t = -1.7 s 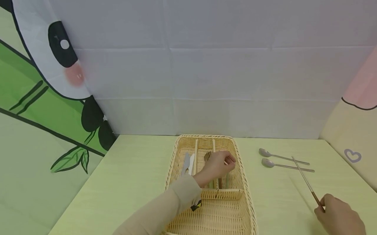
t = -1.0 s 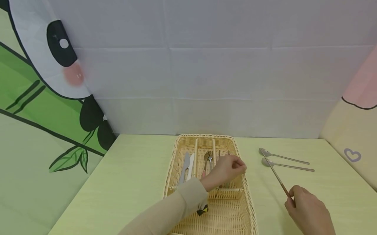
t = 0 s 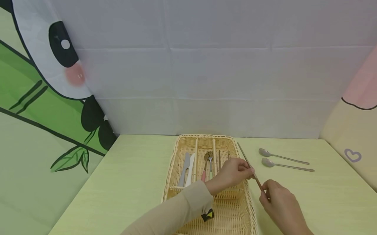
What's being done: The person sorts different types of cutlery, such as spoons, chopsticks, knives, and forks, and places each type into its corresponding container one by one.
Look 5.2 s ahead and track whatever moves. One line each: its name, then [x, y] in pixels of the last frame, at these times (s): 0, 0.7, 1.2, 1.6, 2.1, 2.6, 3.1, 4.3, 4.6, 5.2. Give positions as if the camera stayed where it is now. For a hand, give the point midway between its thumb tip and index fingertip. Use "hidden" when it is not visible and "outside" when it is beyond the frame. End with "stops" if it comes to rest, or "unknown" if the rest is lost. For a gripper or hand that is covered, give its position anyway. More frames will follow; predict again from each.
brown-handled metal chopstick: [253, 171] [246, 166] [232, 156] [225, 155] [223, 162] [224, 167] stops
long steel spoon: [286, 166] [286, 166] [286, 166] [286, 166] [286, 166] [286, 166] [285, 166] [288, 170] [288, 171] [290, 173]
left hand: [248, 172] [239, 162] [226, 151] [221, 150] [219, 158] [219, 163] [218, 164] [200, 161] [193, 157] [171, 157]
right hand: [257, 191] [255, 188] [262, 186] [271, 184] [279, 178] [280, 173] [283, 171] [287, 169] [288, 169] [289, 175]

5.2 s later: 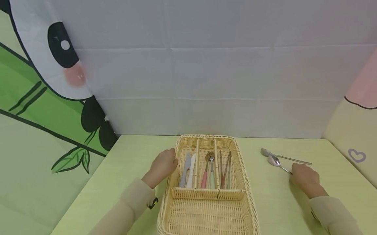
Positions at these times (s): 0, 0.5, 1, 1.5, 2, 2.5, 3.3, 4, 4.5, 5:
long steel spoon: [292, 174] [293, 174] [294, 174] [291, 170] [281, 168] [271, 168] [253, 167] [238, 168] [234, 169] [233, 168]
left hand: [172, 158] [170, 162] [170, 163] [171, 161] [171, 159] [171, 163] [192, 153] [222, 163] [224, 161] [224, 162]
right hand: [291, 176] [293, 176] [293, 177] [290, 176] [276, 171] [266, 170] [249, 169] [234, 173] [230, 175] [228, 174]

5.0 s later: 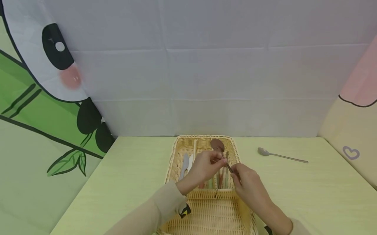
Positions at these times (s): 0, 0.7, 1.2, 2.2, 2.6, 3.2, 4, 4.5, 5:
long steel spoon: [230, 168] [215, 166] [202, 179] [198, 201] [198, 203] [198, 206] [200, 210] stops
left hand: [222, 161] [211, 159] [212, 179] [203, 203] [199, 205] [198, 205] [198, 199] [191, 186] [178, 184]
right hand: [225, 174] [237, 169] [250, 167] [275, 164] [278, 162] [279, 158] [280, 157] [281, 158] [282, 160]

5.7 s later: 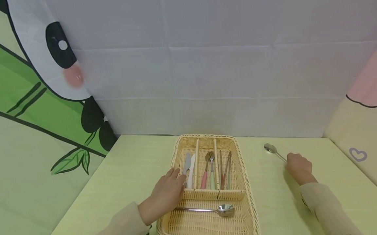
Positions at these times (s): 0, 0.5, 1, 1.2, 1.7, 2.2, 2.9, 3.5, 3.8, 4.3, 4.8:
long steel spoon: [288, 162] [287, 161] [281, 158] [278, 158] [267, 157] [253, 159] [239, 165] [235, 166] [234, 165] [228, 163] [217, 173]
left hand: [179, 182] [179, 182] [183, 180] [187, 177] [202, 168] [215, 164] [225, 160] [223, 158] [223, 156] [221, 154] [219, 165]
right hand: [285, 164] [284, 165] [278, 163] [274, 161] [262, 159] [250, 162] [235, 168] [231, 169] [229, 168] [231, 169] [236, 172]

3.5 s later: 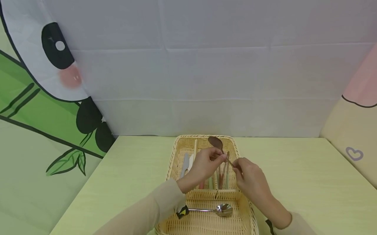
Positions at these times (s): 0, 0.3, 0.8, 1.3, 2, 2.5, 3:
long steel spoon: [233, 165] [231, 164] [225, 161] [214, 172] [204, 192] [199, 207] [200, 219]
left hand: [221, 157] [221, 155] [218, 153] [217, 164] [206, 196] [200, 211] [201, 215]

